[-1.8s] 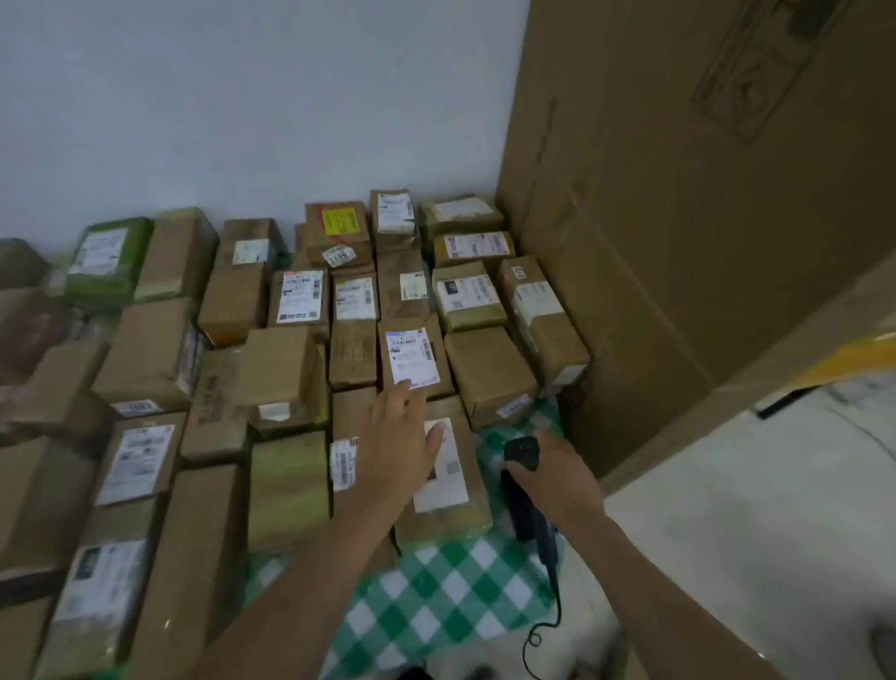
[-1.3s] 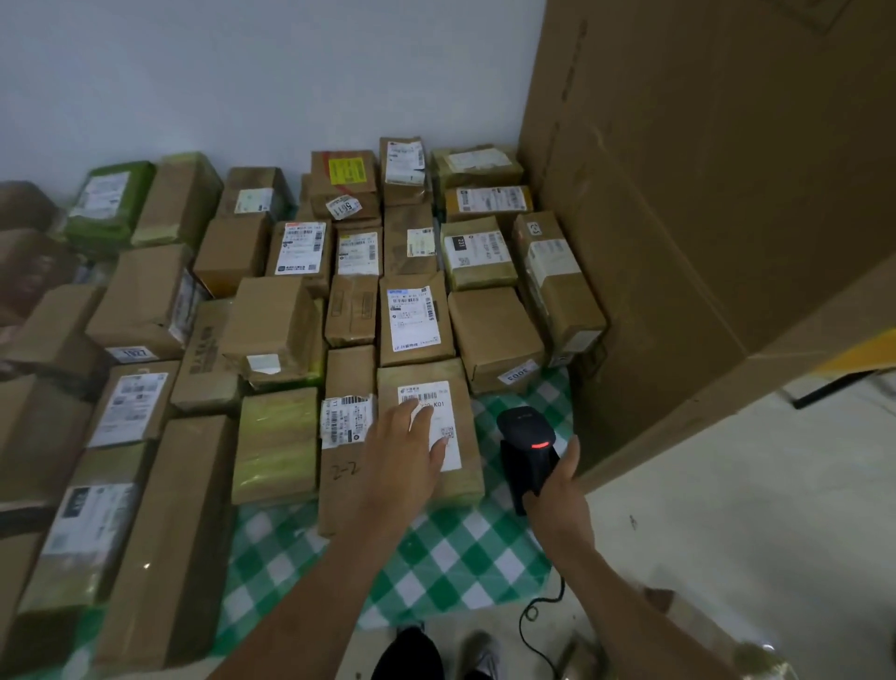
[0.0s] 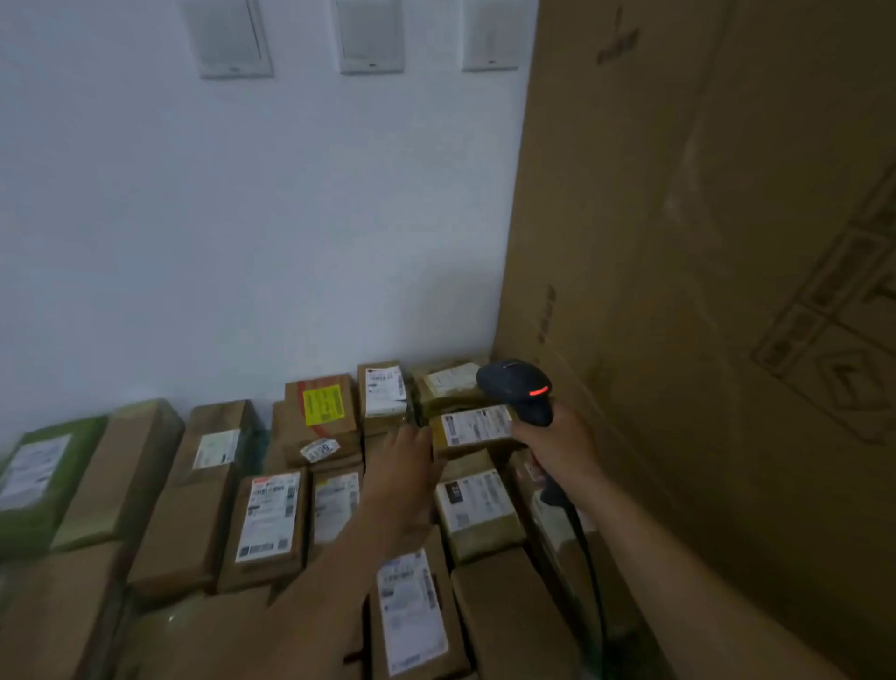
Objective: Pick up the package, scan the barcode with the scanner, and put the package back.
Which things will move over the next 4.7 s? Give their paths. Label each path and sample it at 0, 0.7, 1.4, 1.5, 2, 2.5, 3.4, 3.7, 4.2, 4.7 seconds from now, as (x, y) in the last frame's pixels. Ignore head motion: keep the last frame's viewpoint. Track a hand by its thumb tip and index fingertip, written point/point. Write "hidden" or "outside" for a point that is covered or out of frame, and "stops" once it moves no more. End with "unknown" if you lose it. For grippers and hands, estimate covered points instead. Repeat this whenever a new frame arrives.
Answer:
black handheld barcode scanner: (526, 407) (511, 386) (511, 386) (504, 403) (552, 472) (541, 481) (495, 456) (491, 454) (515, 410) (534, 392)
tape-wrapped package with torn white label: (451, 383) (462, 379) (434, 354) (428, 368) (449, 464) (384, 477) (354, 457) (359, 452) (396, 466) (397, 513)
left hand: (444, 455)/(432, 429) (449, 406)/(442, 361) (448, 390)/(395, 347) (446, 411)/(390, 375) (419, 500)/(405, 441) (386, 541)/(345, 482) (366, 512)/(312, 474) (370, 505)/(321, 469) (368, 481)/(362, 472) (446, 436)/(427, 401)
right hand: (513, 429)/(524, 432) (496, 394)/(498, 396) (488, 392)/(489, 394) (476, 406)/(479, 402) (521, 476)/(515, 469) (513, 495)/(525, 511) (469, 471)/(487, 487) (468, 469)/(484, 481) (490, 414)/(502, 431) (514, 395)/(522, 408)

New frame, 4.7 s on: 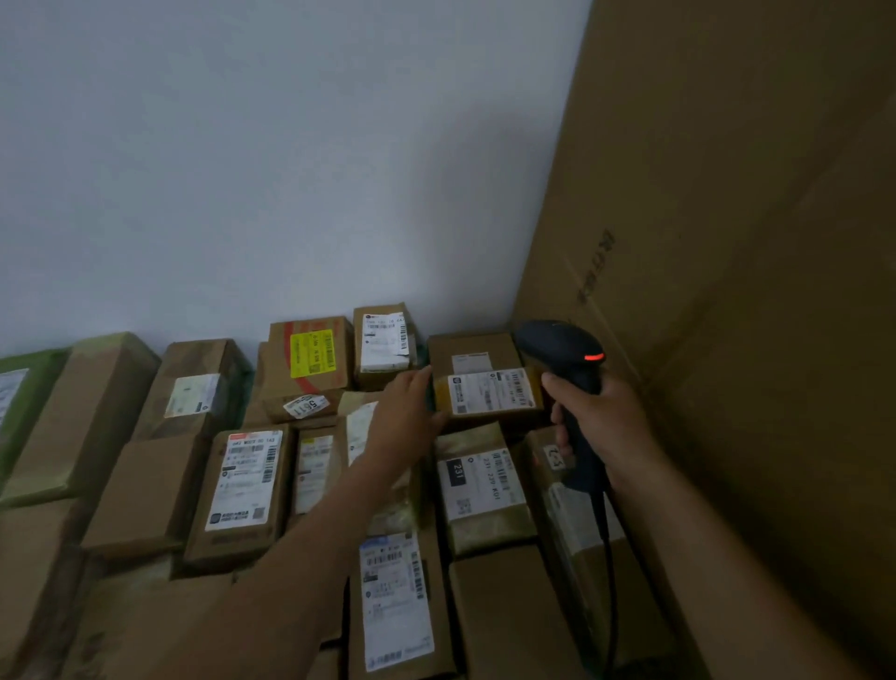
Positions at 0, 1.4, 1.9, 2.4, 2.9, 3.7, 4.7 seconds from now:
black handheld barcode scanner: (571, 376) (600, 462) (596, 518) (577, 481) (498, 433) (572, 363) (561, 362)
small box with orange-yellow tape: (489, 394) (403, 397) (359, 413) (338, 416) (329, 422) (348, 424) (348, 424)
left hand: (451, 408)/(432, 363) (429, 452)/(386, 416) (386, 470)/(334, 432) (341, 455)/(327, 440) (301, 428)/(314, 435) (473, 373)/(461, 356) (476, 396)/(432, 372)
right hand: (543, 377)/(552, 396) (552, 459)/(559, 492) (545, 518)/(571, 569) (529, 479)/(557, 528) (461, 434)/(481, 468) (545, 364)/(556, 390) (534, 366)/(541, 381)

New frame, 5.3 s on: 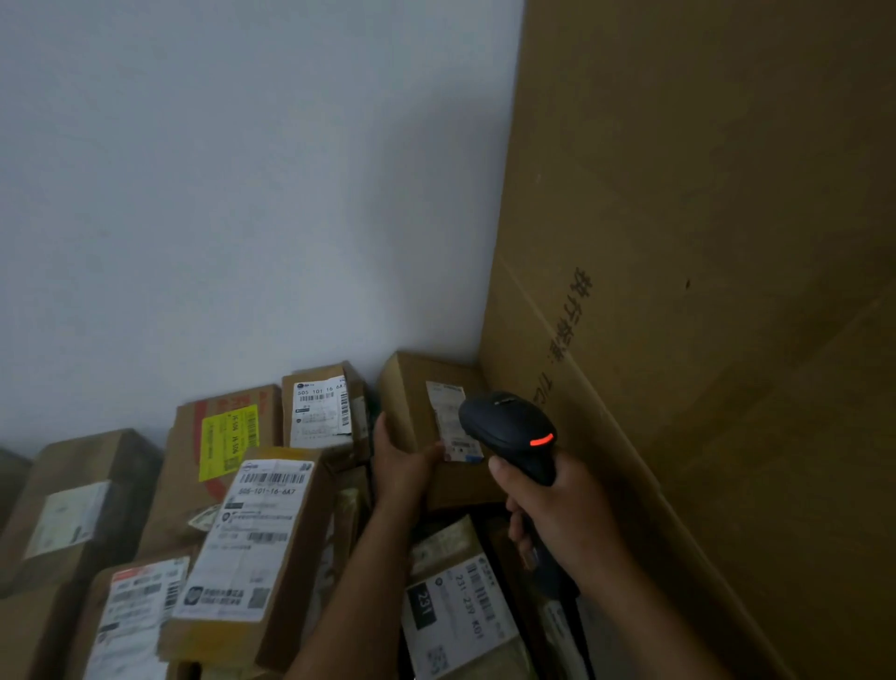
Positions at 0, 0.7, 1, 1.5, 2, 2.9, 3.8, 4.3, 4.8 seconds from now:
black handheld barcode scanner: (522, 451) (637, 601) outside outside (602, 469) (556, 479) (553, 456) (553, 423) (518, 457)
small box with orange-yellow tape: (252, 552) (252, 552) (252, 552) (252, 552) (252, 552) (252, 552) (351, 414) (454, 387) (432, 387)
flat brown mailer box: (440, 428) (360, 391) (327, 418) (358, 422) (444, 422) (441, 433) (441, 471) stops
left hand: (443, 443)/(382, 411) (334, 428)/(274, 374) (301, 455)/(219, 393) (327, 454)/(249, 400) (415, 432)/(375, 402) (457, 502)/(439, 440) (369, 478)/(324, 402) (442, 420)/(441, 362) (415, 426)/(404, 376)
right hand: (490, 459)/(504, 479) (570, 610)/(606, 674) outside outside (556, 479)/(577, 512) (524, 495)/(540, 519) (506, 466)/(529, 497) (517, 435)/(534, 462) (481, 472)/(494, 487)

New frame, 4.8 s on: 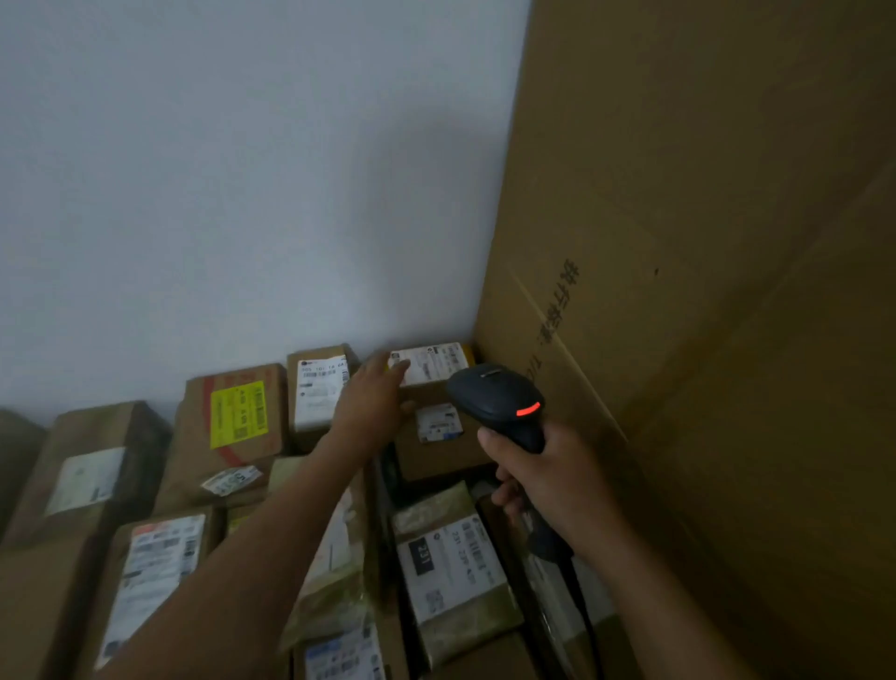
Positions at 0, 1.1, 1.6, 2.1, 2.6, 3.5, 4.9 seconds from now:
black handheld barcode scanner: (511, 418) (587, 458) (575, 477) outside outside outside outside
tape-wrapped package with torn white label: (329, 554) (444, 426) (447, 432) (450, 459) stops
long narrow cardboard box: (560, 589) (560, 589) (560, 589) (560, 589) (549, 554) (520, 548) outside
left hand: (415, 401)/(405, 356) (435, 465)/(436, 381) (440, 456)/(448, 405) (579, 665)/(548, 581) outside/(618, 652) outside/(470, 661) outside
right hand: (478, 430)/(489, 444) (556, 477)/(564, 483) (547, 494)/(556, 499) outside outside outside outside

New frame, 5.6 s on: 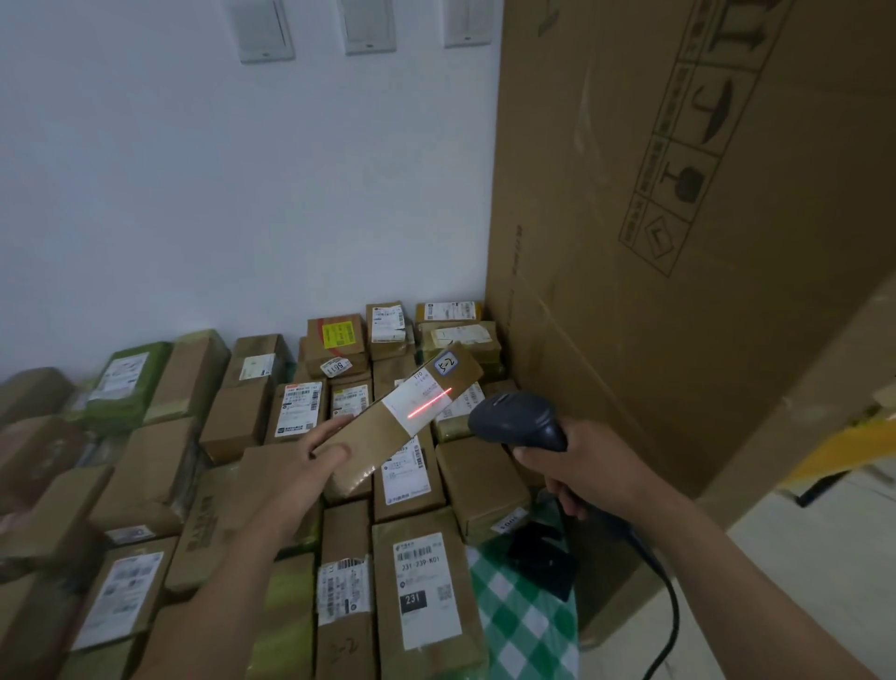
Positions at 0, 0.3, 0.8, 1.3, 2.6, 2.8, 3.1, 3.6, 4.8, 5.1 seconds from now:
black handheld barcode scanner: (529, 432) (554, 429) (573, 426) (615, 442) (572, 468) (566, 462) (557, 437) (552, 420) (502, 436) (500, 433)
long narrow cardboard box: (400, 415) (418, 418) (406, 436) stops
brown box with clear tape and yellow-cornered label: (483, 485) (483, 485) (483, 485) (492, 489) (499, 453) (491, 441) (484, 448) (480, 452) (363, 433) (365, 436)
left hand: (349, 443)/(354, 412) (370, 450)/(368, 415) (428, 489)/(388, 461) (523, 477)/(503, 436) (499, 466)/(459, 434) (495, 461)/(454, 413) (467, 438)/(461, 426) (458, 457)/(443, 443) (377, 459)/(318, 439) (374, 460)/(327, 444)
right hand: (516, 452)/(534, 464) (540, 446)/(563, 467) (552, 433)/(571, 466) (592, 450)/(608, 481) (546, 458)/(547, 463) (545, 460)/(543, 460) (541, 433)/(532, 431) (530, 422)/(520, 429) (483, 442)/(493, 468) (481, 440)/(493, 469)

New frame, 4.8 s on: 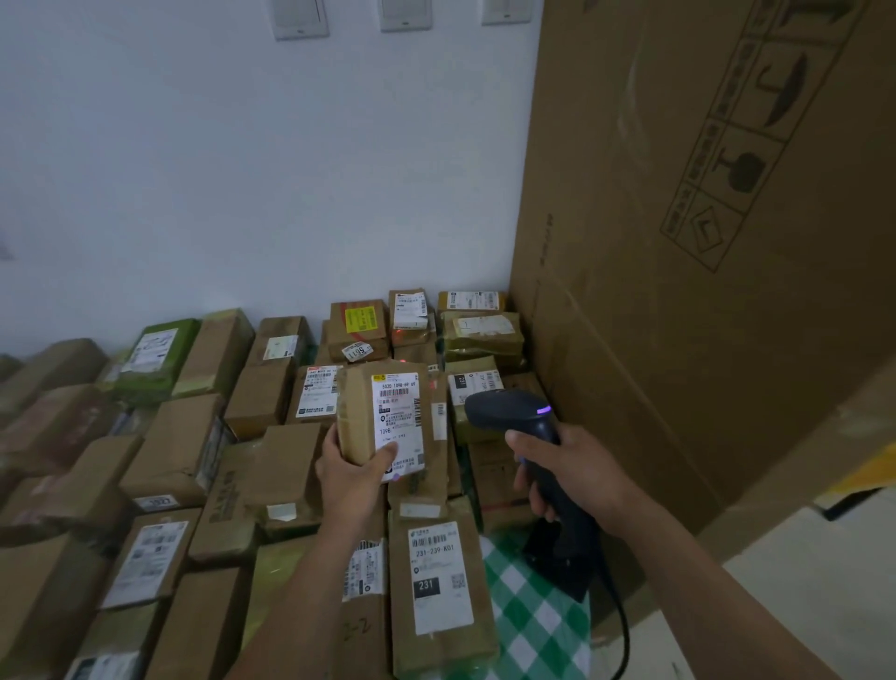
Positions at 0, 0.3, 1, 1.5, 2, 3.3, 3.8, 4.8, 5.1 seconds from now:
black handheld barcode scanner: (526, 429) (525, 425) (579, 402) (576, 386) (582, 389) (543, 402) (528, 429) (513, 413) (493, 418)
brown box with clear tape and yellow-cornered label: (382, 418) (385, 421) (393, 427) (357, 461) stops
small yellowish taped box with 231 label: (475, 387) (475, 387) (475, 387) (475, 387) (481, 379) (466, 385) (413, 388) (351, 417) (345, 420)
left hand: (396, 444)/(339, 421) (394, 445)/(348, 427) (367, 421)/(371, 442) (473, 386)/(457, 359) (521, 413)/(478, 381) (461, 413)/(431, 368) (405, 411)/(386, 352) (336, 421)/(322, 416) (331, 428)/(317, 406)
right hand: (507, 434)/(516, 461) (505, 431)/(516, 462) (555, 402)/(564, 434) (553, 390)/(566, 413) (564, 399)/(576, 418) (523, 406)/(517, 400) (516, 451)/(531, 454) (500, 432)/(518, 452) (479, 436)/(499, 454)

